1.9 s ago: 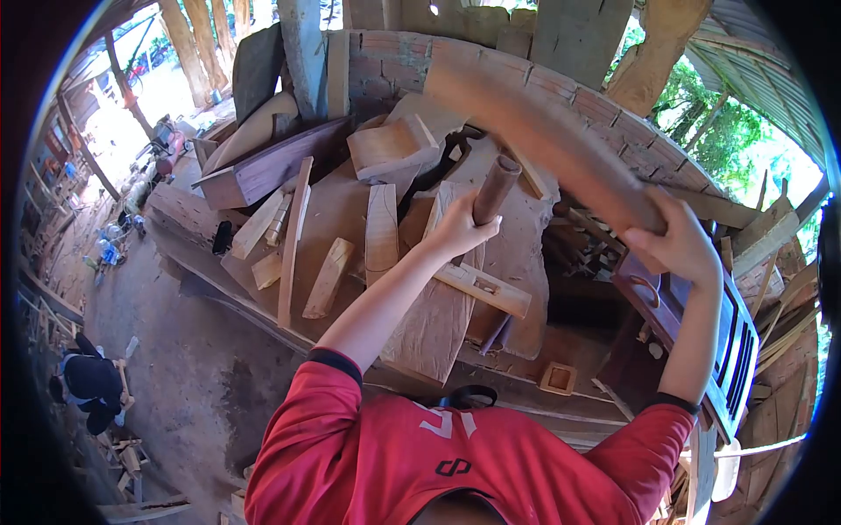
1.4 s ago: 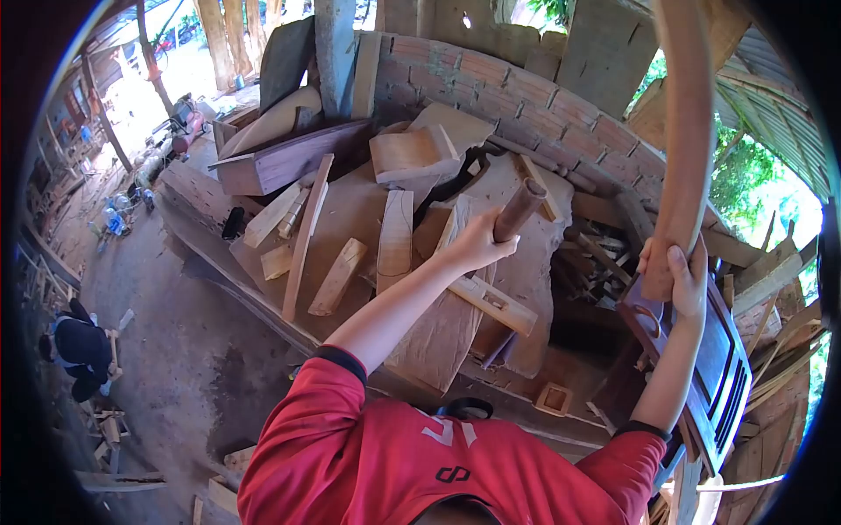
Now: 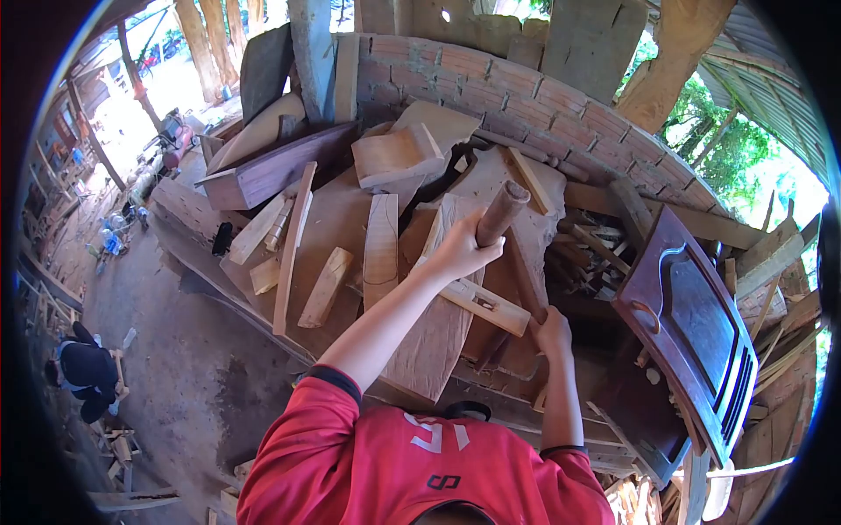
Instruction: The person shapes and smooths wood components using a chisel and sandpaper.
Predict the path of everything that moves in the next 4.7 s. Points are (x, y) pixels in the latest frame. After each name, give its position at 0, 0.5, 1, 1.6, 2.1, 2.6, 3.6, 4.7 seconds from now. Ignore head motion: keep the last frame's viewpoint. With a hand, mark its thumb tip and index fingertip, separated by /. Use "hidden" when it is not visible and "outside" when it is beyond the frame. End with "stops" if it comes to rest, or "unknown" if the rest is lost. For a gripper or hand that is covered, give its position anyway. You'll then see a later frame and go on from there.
wooden-handled chisel: (491, 226) (494, 227) (489, 223) (495, 226) (502, 227) (504, 228) (501, 229) (537, 291)
wood block with mortise holes: (481, 302) (481, 302) (481, 302) (482, 297) hidden hidden (482, 303) (456, 289)
left hand: (498, 244)/(495, 228) (499, 245)/(493, 230) (488, 257)/(478, 231) (454, 299)/(446, 257) unknown
right hand: (532, 320)/(543, 314) (548, 300)/(548, 290) (483, 182)/(486, 184) (514, 159)/(515, 170) (527, 154)/(527, 165) (529, 161)/(528, 171) (527, 153)/(528, 167) (619, 256)/(609, 272)

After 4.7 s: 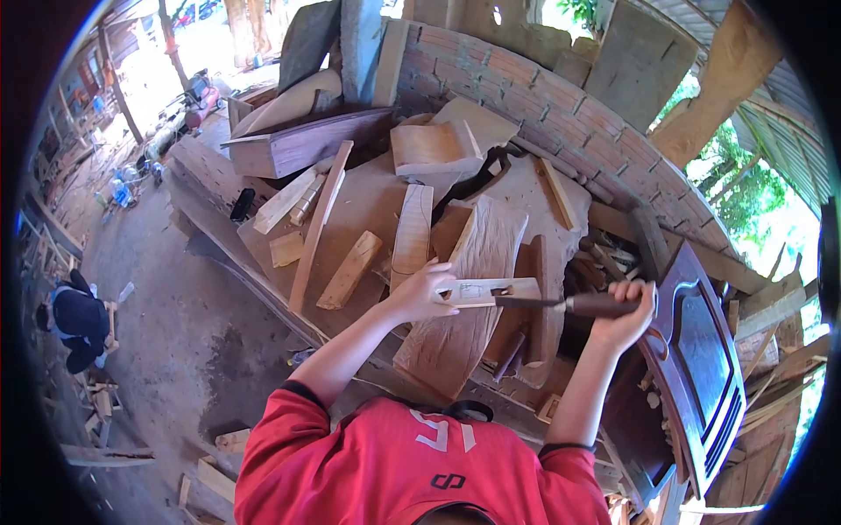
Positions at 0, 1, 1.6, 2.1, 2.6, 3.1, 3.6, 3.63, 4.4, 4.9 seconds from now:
wooden-handled chisel: (568, 304) (569, 338) (406, 276) (344, 254) (314, 254) stops
wood block with mortise holes: (486, 291) (410, 263) stops
long thin wood strip: (319, 226) (319, 226) (319, 226) (319, 226) (317, 223) (315, 220) (396, 245) (400, 262) (375, 320) (341, 330)
curled dark sandpaper: (510, 356) (510, 356) (510, 356) (510, 356) (510, 356) (510, 356) (510, 356) (511, 353) (534, 387) (478, 317)
left hand: (454, 316)/(454, 279) (398, 301)/(380, 284) (353, 346)/(352, 340) (287, 340)/(288, 335) (285, 292)/(291, 303) (279, 279)/(282, 294) (263, 282)/(269, 292) (264, 283)/(270, 293) (243, 311)/(233, 311) (214, 329)/(207, 331)
right hand: (652, 284)/(641, 297) (641, 334)/(626, 346) (355, 353)/(374, 318) (313, 298)/(307, 281) (351, 332)/(360, 307) (510, 394)/(518, 387) (480, 371)/(501, 368) (484, 372)/(500, 370) (542, 385)/(548, 393) (458, 333)/(464, 342)

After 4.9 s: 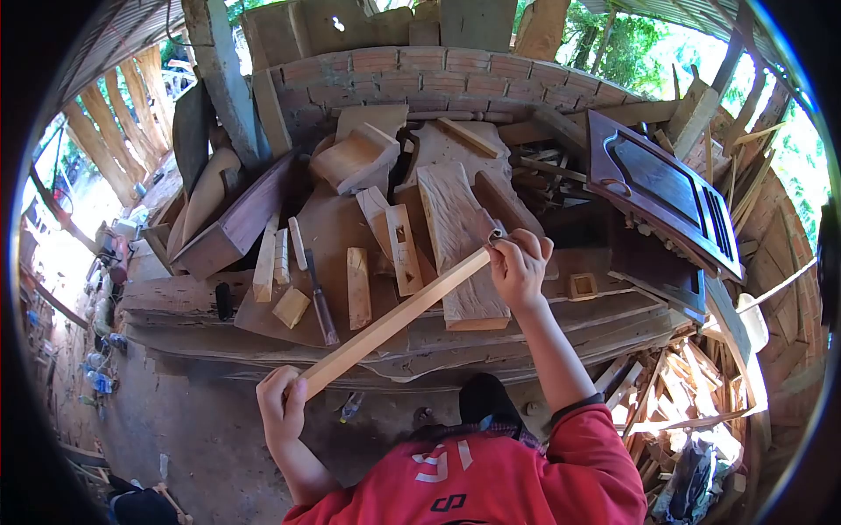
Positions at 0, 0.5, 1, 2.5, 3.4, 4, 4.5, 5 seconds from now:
long thin wood strip: (394, 319) (381, 300) (365, 288) (377, 282) (402, 263) (396, 264) (425, 242) (392, 257)
curled dark sandpaper: (491, 228) (487, 222) (464, 225) (474, 222) (466, 230) (472, 225) (496, 220) (433, 229)
left hand: (303, 380)/(294, 390) (295, 362)/(285, 372) (305, 350)/(280, 323) (225, 330)/(296, 315) (239, 321)/(312, 308) (242, 319)/(310, 304) (289, 310)/(355, 301) (243, 321)/(291, 309)
right hand: (488, 246)/(497, 246) (487, 254)/(489, 252) (471, 242)/(478, 234) (480, 234)/(489, 224) (478, 243)/(480, 242) (481, 239)/(485, 240) (501, 231)/(506, 228) (448, 249)/(454, 248)

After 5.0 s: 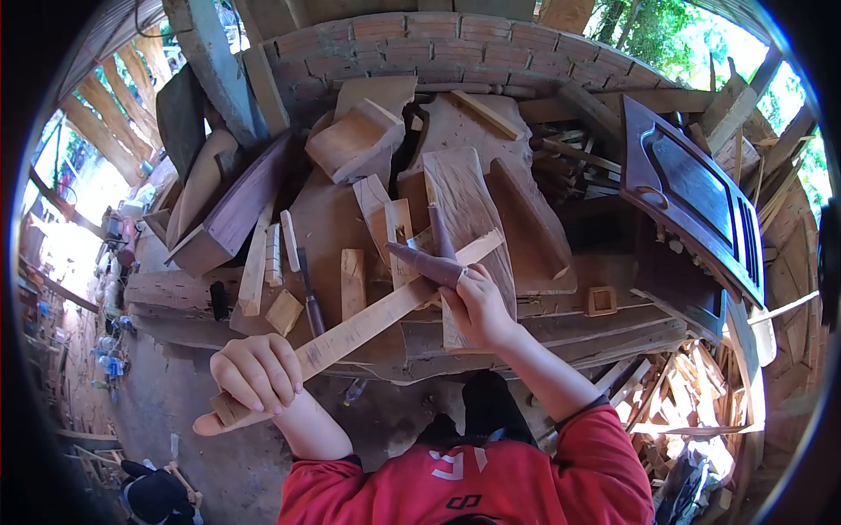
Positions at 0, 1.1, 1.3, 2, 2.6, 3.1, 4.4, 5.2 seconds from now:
wood block with mortise holes: (399, 234) (399, 234) (399, 234) (399, 234) (399, 234) (399, 234) (400, 254) (319, 286)
long thin wood strip: (368, 324) (356, 335) (334, 337) (281, 300) (301, 296) (324, 256) stops
curled dark sandpaper: (431, 255) (494, 233) (499, 232) (483, 251) (467, 270) (443, 301) (466, 291) (468, 291)
left hand: (200, 433)/(249, 405) (202, 439)/(258, 411) (211, 430)/(244, 384) (231, 368)/(236, 360) (301, 369)/(308, 360) (407, 328)/(404, 306) (430, 308)/(386, 282) (347, 325)/(314, 310)
right hand: (448, 283)/(455, 282) (499, 256)/(503, 254) (496, 257)/(498, 253) (492, 270)/(496, 273) (466, 289)/(477, 278) (467, 302)/(460, 293) (458, 312)/(441, 284) (457, 312)/(447, 281)

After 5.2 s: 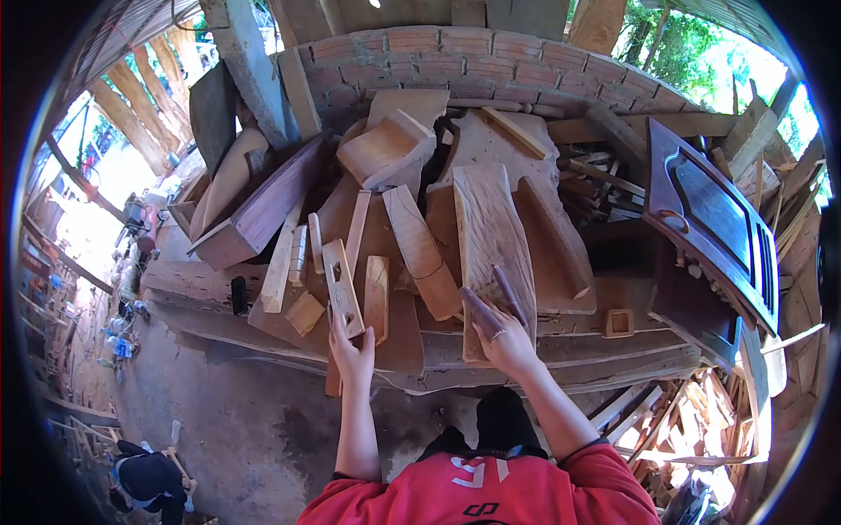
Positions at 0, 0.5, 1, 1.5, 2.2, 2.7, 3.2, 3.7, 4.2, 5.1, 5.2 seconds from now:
curled dark sandpaper: (491, 304) (493, 306) (494, 306) (551, 289) (498, 310) (478, 319) (472, 317) (511, 301) (499, 317) (513, 293) (486, 327)
pale flat board with pencil marks: (420, 251) (420, 251) (411, 257) (467, 287) (509, 305) (506, 299) (505, 297) (507, 308) (511, 309) (520, 315) (526, 317)
left hand: (368, 329)/(337, 312) (435, 307)/(439, 309) (422, 306)/(427, 309) (423, 365)/(428, 353) (446, 367)/(439, 342) (442, 356)/(437, 329) (438, 347)/(436, 323) (436, 353)/(439, 327) (432, 361)/(443, 335) (458, 375)/(459, 339) (468, 379)/(452, 332)
right hand: (479, 325)/(472, 293) (481, 326)/(472, 295) (483, 325)/(474, 294) (542, 301)/(544, 287) (492, 334)/(475, 312) (473, 344)/(460, 321) (459, 347)/(450, 323) (498, 318)/(495, 300) (476, 341)/(474, 326) (500, 318)/(501, 304) (474, 340)/(466, 324)

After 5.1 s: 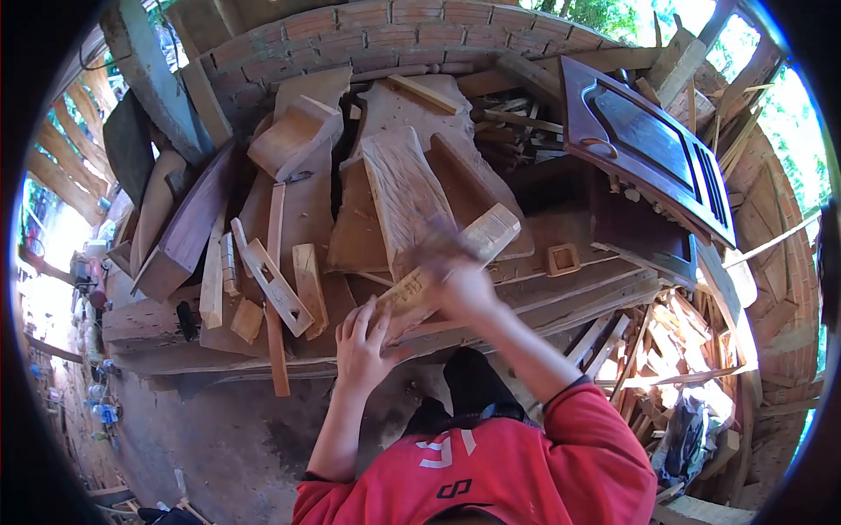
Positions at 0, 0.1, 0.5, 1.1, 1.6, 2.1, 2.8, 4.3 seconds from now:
curled dark sandpaper: (438, 249) (413, 289) (432, 256) (435, 262) (499, 216) (353, 291) (359, 256) (389, 228)
pale flat board with pencil marks: (443, 269) (448, 270) (445, 267) (440, 269) (422, 286) (406, 256) (390, 251) (383, 278)
left hand: (401, 345)/(391, 308) (410, 347)/(381, 302) (409, 335)/(374, 299) (408, 335)/(373, 299) (371, 324)/(378, 311) (357, 328)/(355, 310) (352, 331)/(339, 308) (364, 348)/(340, 319)
right hand: (429, 277)/(428, 264) (404, 306)/(391, 290) (424, 289)/(419, 275) (439, 288)/(421, 268) (483, 228)/(481, 205) (369, 323)/(339, 297) (372, 302)/(339, 273) (395, 254)/(380, 233)

